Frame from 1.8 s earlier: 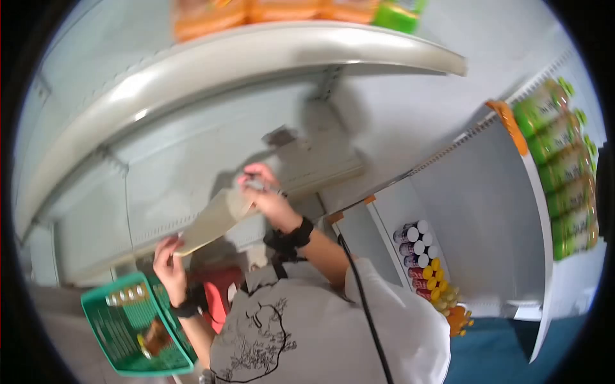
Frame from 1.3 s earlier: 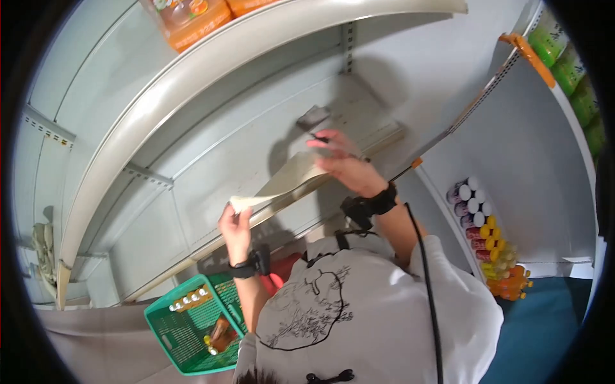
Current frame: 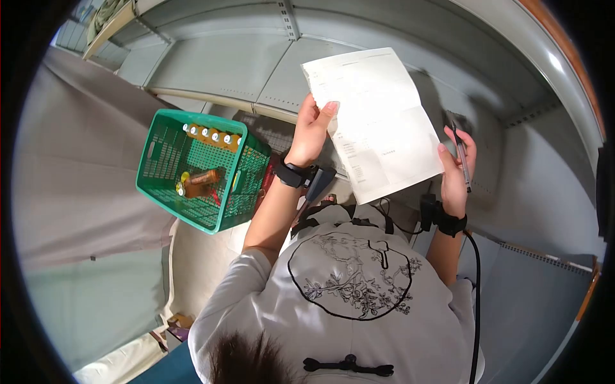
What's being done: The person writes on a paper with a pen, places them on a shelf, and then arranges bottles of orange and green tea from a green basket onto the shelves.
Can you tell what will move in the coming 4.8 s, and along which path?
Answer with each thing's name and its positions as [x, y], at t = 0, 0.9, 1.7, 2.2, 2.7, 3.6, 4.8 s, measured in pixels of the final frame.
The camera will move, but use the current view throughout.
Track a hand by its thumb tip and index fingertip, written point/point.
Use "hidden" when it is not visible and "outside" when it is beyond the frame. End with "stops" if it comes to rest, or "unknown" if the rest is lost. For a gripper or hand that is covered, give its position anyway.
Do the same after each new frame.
folded white paper form: [377, 123] [371, 128] [370, 138] [380, 145] [388, 148] [390, 156] [398, 136]
clear pen with black grip: [461, 156] [451, 157] [458, 153] [456, 158] [463, 167] [463, 169] [441, 193]
left hand: [335, 103]/[334, 90] [329, 110]/[335, 99] [326, 117]/[338, 110] [338, 117]/[349, 115] [348, 110]/[360, 112] [343, 107]/[359, 106] [389, 114]/[408, 119]
right hand: [442, 146]/[457, 132] [434, 141]/[445, 130] [459, 136]/[452, 124] [438, 126]/[439, 125] [447, 136]/[448, 136] [445, 137]/[447, 138] [405, 125]/[417, 125]

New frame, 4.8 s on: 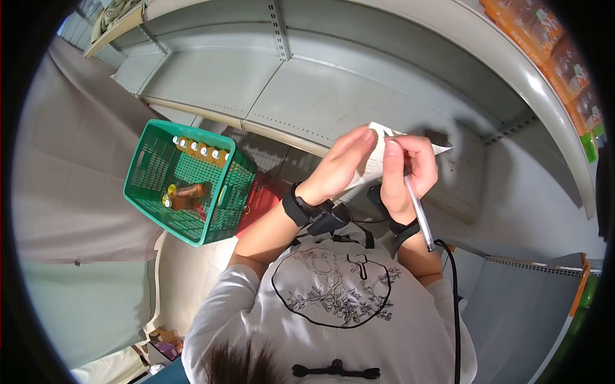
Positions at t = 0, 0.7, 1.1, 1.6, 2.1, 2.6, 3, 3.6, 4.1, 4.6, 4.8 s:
folded white paper form: [377, 154] [354, 162] [340, 145] [334, 124] [336, 123] [331, 128] [328, 125] stops
clear pen with black grip: [416, 204] [407, 164] [364, 110] [343, 96] [328, 90] [331, 100] [329, 99] [329, 99] [330, 99] [330, 98] hidden
left hand: [369, 134]/[386, 138] [339, 145]/[352, 146] [319, 152]/[312, 139] [323, 135]/[318, 122] [329, 139]/[321, 120] [329, 138]/[318, 118] [330, 139]/[319, 117] [330, 139]/[319, 117] [330, 137]/[319, 117] [330, 139]/[319, 118] [323, 129]/[317, 120]
right hand: [382, 144]/[393, 143] [374, 148]/[374, 143] [346, 120]/[346, 117] [331, 106]/[329, 105] [321, 83]/[316, 94] [313, 106]/[316, 104] [315, 104]/[321, 105] stops

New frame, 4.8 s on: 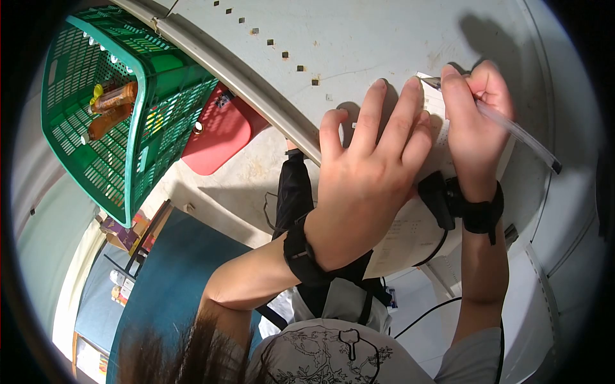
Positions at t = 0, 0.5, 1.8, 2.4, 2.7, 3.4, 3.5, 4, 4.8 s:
left hand: [409, 163]/[417, 125] [407, 174]/[419, 126] [406, 182]/[421, 124] unknown

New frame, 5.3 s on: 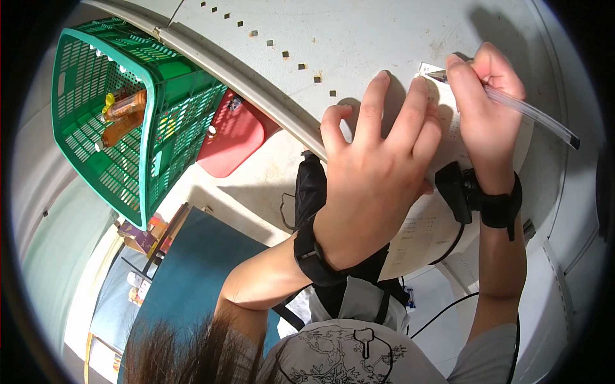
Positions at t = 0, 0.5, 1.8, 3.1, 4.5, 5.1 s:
folded white paper form: [447, 156] [447, 157] [447, 157] [450, 197] [439, 247] [439, 300]
clear pen with black grip: [509, 103] [512, 109] [508, 107] [517, 225] [482, 230] [459, 255]
right hand: [449, 62]/[475, 93] [454, 71]/[479, 103] [446, 71]/[470, 100] [493, 238]/[510, 221] [476, 280]/[485, 271] [466, 320]/[481, 311]

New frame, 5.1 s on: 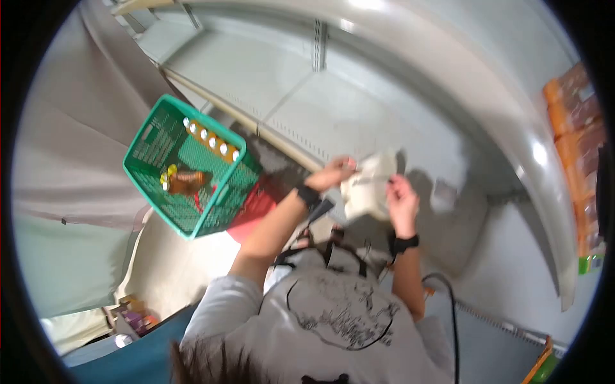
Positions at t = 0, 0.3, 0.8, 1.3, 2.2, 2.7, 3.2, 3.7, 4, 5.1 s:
folded white paper form: [369, 187] [331, 194] [276, 207] [309, 202] [239, 114] [249, 84] [247, 72] [241, 74] stops
clear pen with black grip: [373, 180] [347, 159] [296, 159] [300, 156] [259, 107] [266, 83] [256, 76] stops
left hand: [355, 172]/[354, 170] [327, 165]/[334, 163] [265, 192]/[265, 181] [262, 194]/[269, 186] [214, 114]/[220, 113] [232, 80]/[234, 83] [230, 73]/[225, 76] [229, 84]/[228, 87] [271, 109]/[273, 112] [322, 178]/[321, 178]
right hand: [388, 186]/[391, 179] [353, 165]/[356, 155] [290, 181]/[285, 165] [355, 157]/[329, 164] [280, 104]/[280, 108] [273, 101]/[273, 104] [303, 118]/[308, 120] [375, 162]/[372, 161] [416, 196]/[412, 197] [455, 195]/[457, 197]

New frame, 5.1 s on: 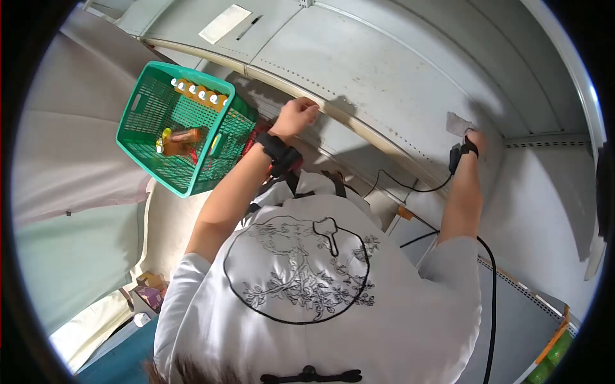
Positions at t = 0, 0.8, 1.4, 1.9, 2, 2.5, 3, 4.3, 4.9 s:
clear pen with black grip: [249, 27] [249, 27] [291, 33] [243, 29] [243, 27] [228, 26] stops
gray cleaning cloth: [458, 125] [348, 47] [252, 29] [253, 35] [251, 37] [248, 27] [242, 28] [242, 28] hidden
left hand: [315, 107]/[315, 108] [264, 46]/[261, 47] [247, 37]/[247, 35] [215, 34]/[211, 38] [216, 33]/[211, 36] [213, 30]/[205, 36] [222, 46]/[215, 56] unknown
right hand: [469, 131]/[472, 134] [376, 28]/[380, 25] [253, 7]/[254, 6] [257, 5]/outside [254, 24]/[256, 17] [237, 40]/[241, 27] [253, 38]/[261, 37] unknown

